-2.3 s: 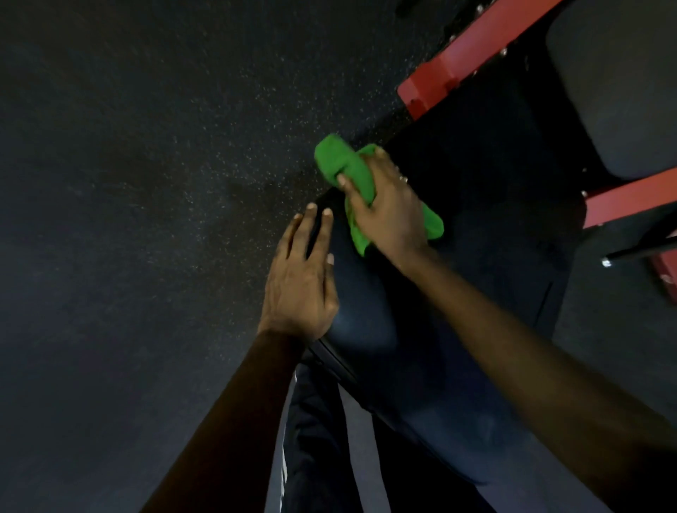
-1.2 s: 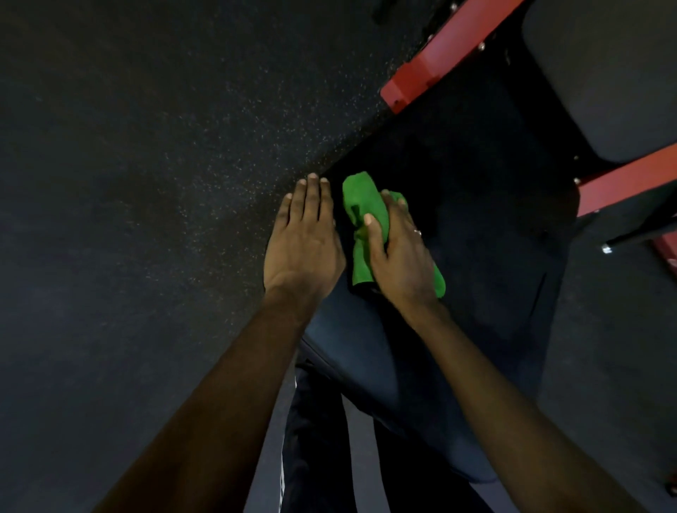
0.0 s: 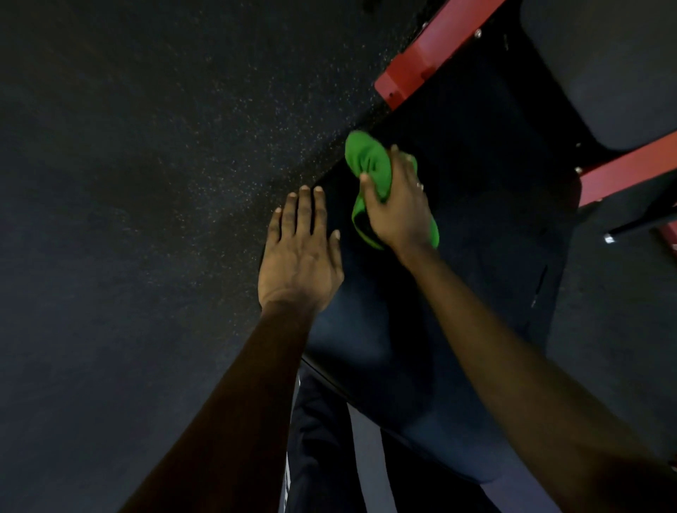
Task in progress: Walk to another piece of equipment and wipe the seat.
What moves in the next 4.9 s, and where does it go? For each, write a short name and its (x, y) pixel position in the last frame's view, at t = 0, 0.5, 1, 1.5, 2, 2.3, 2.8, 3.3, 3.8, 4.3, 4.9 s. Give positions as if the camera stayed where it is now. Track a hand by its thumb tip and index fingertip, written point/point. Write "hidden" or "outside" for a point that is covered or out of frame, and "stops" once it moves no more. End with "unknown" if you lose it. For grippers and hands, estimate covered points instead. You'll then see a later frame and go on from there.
green and dark grey cleaning cloth: (383, 190) (382, 221) (375, 204) (384, 177) (384, 130) (370, 187) (382, 204) (380, 160) (415, 173) (414, 214) (425, 247)
left hand: (331, 229)/(310, 190) (329, 230)/(308, 191) (330, 231)/(309, 189) (330, 230)/(309, 189) (329, 231)/(309, 190) (330, 232)/(309, 191) (331, 230)/(309, 190) (330, 230)/(310, 190) (331, 230)/(310, 190) (333, 233)/(328, 195) (350, 235)/(331, 189)
right hand: (364, 170)/(389, 146) (360, 217)/(383, 190) (355, 202)/(375, 178) (366, 167)/(379, 156) (361, 114)/(377, 113) (352, 189)/(371, 165) (363, 205)/(383, 183) (362, 155)/(378, 143) (405, 156)/(421, 156) (402, 199)/(418, 192) (415, 233)/(432, 221)

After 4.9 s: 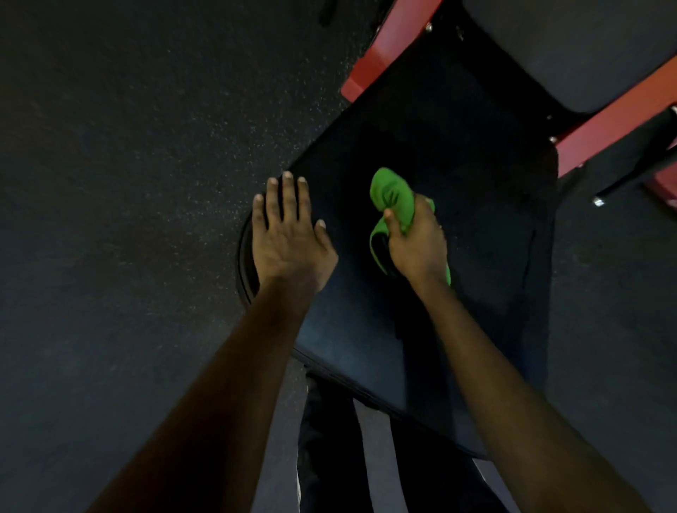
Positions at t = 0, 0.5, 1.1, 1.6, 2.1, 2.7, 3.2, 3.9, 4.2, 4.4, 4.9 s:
green and dark grey cleaning cloth: (401, 224) (396, 274) (391, 258) (375, 145) (375, 140) (353, 113) (372, 120) (392, 142) (394, 230) (396, 190) (381, 179)
left hand: (321, 218)/(295, 177) (330, 218)/(309, 179) (327, 218)/(308, 180) (330, 217)/(307, 176) (329, 217)/(307, 177) (330, 218)/(307, 177) (329, 220)/(306, 180) (329, 219)/(307, 178) (329, 219)/(307, 178) (340, 203)/(324, 165) (351, 199)/(331, 160)
right hand: (388, 211)/(404, 198) (380, 260)/(398, 235) (374, 242)/(392, 218) (355, 135)/(370, 134) (355, 125)/(371, 125) (332, 114)/(345, 106) (355, 112)/(366, 109) (377, 136)/(390, 130) (376, 222)/(389, 194) (382, 180)/(395, 166) (366, 171)/(378, 147)

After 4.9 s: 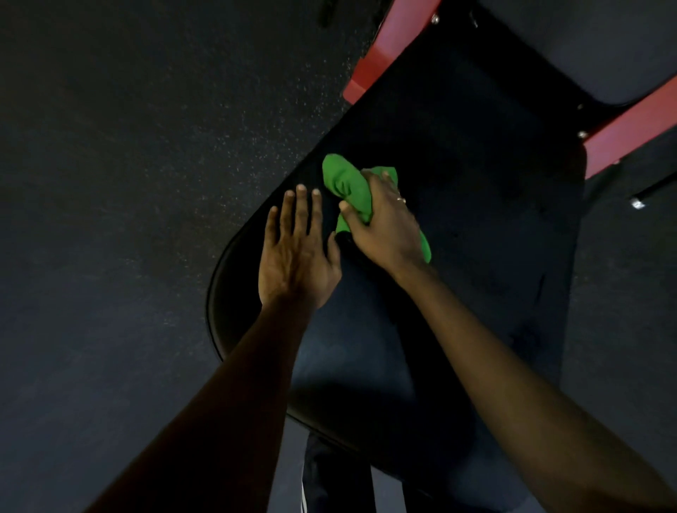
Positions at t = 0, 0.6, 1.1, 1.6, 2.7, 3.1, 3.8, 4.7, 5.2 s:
green and dark grey cleaning cloth: (366, 205) (374, 207) (364, 135) (392, 166) (339, 155) (374, 152) (386, 190) (433, 235) (427, 265)
left hand: (330, 232)/(308, 191) (330, 229)/(308, 191) (328, 230)/(307, 190) (329, 230)/(307, 190) (329, 229)/(308, 190) (329, 230)/(308, 189) (329, 231)/(308, 191) (343, 233)/(319, 189) (380, 247)/(362, 209)
right hand: (348, 198)/(363, 170) (347, 210)/(370, 177) (341, 131)/(359, 121) (376, 152)/(399, 141) (320, 152)/(329, 130) (357, 151)/(372, 135) (369, 196)/(387, 174) (424, 228)/(441, 217) (416, 254)/(431, 230)

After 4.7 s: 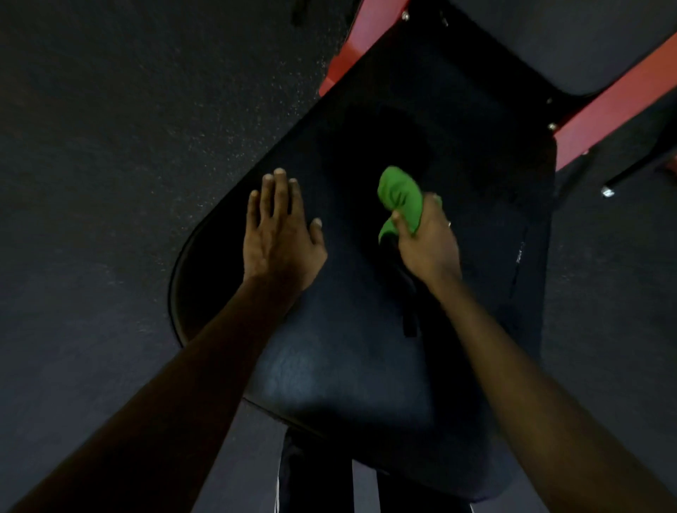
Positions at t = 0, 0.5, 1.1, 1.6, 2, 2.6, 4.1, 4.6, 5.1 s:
green and dark grey cleaning cloth: (407, 220) (401, 250) (381, 191) (402, 250) (437, 176) (456, 193) (473, 335) (499, 322) (516, 267)
left hand: (313, 218)/(287, 174) (353, 232)/(334, 194) (352, 232)/(333, 193) (352, 232)/(334, 191) (353, 231)/(335, 192) (354, 233)/(335, 193) (391, 270)/(372, 227) stops
right hand: (398, 213)/(414, 202) (389, 239)/(404, 215) (375, 186)/(391, 169) (386, 247)/(404, 218) (427, 170)/(443, 167) (448, 188)/(463, 185) (466, 346)/(481, 310) (493, 330)/(506, 307) (498, 275)/(513, 267)

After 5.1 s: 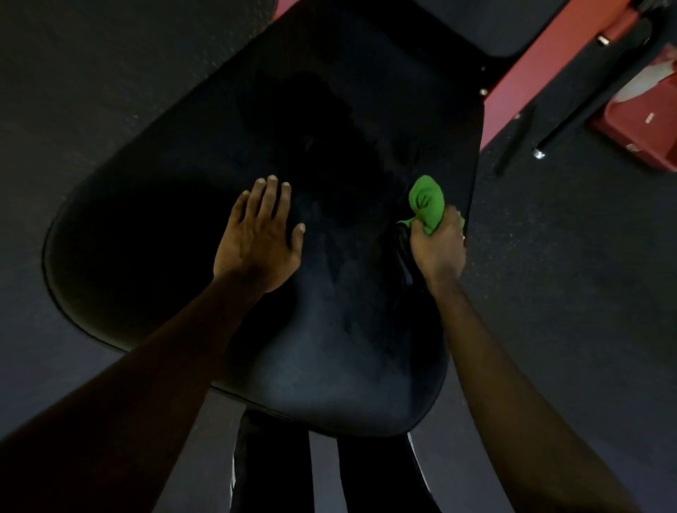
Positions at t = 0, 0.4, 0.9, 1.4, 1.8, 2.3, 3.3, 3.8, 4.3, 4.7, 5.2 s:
green and dark grey cleaning cloth: (427, 220) (389, 238) (398, 293) (430, 228) (411, 239) (404, 271) (416, 161) (370, 170) (321, 179) (278, 151) (297, 105)
left hand: (297, 225)/(278, 183) (297, 224)/(277, 181) (297, 227)/(277, 185) (297, 226)/(276, 183) (295, 229)/(276, 200) (303, 240)/(271, 205) (302, 237)/(271, 200) (301, 237)/(269, 202) (302, 236)/(270, 201) (302, 236)/(269, 203) (298, 224)/(268, 197)
right hand: (411, 229)/(427, 221) (385, 236)/(400, 211) (391, 306)/(404, 263) (419, 246)/(431, 229) (407, 238)/(420, 215) (396, 279)/(405, 242) (402, 153)/(418, 154) (356, 165)/(369, 153) (309, 185)/(311, 144) (276, 179)/(268, 139) (295, 117)/(296, 85)

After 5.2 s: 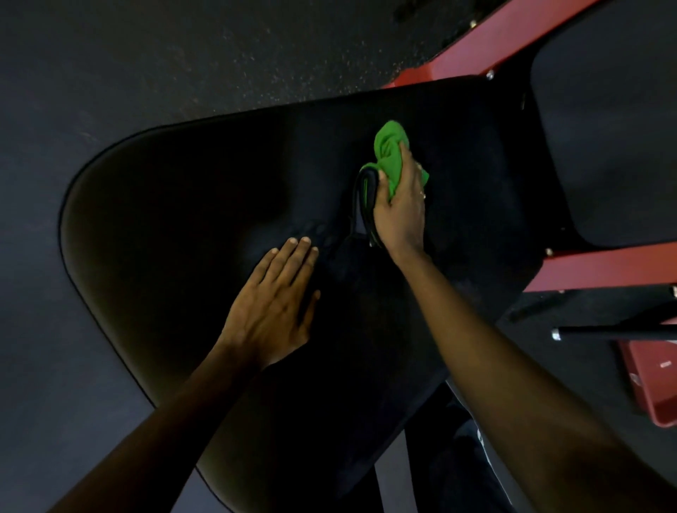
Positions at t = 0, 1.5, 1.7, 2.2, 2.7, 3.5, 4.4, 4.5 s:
green and dark grey cleaning cloth: (390, 175) (366, 134) (402, 133) (404, 199) (374, 181) (438, 217) (415, 217) (436, 190)
left hand: (317, 286)/(309, 242) (301, 209)/(293, 157) (300, 203)/(293, 157) (299, 204)/(292, 157) (301, 204)/(290, 158) (359, 198)/(354, 159) stops
right hand: (381, 184)/(402, 158) (332, 139)/(369, 109) (382, 124)/(413, 109) (395, 196)/(422, 173) (354, 192)/(371, 161) (422, 211)/(451, 195) (401, 219)/(425, 190) (420, 190)/(447, 170)

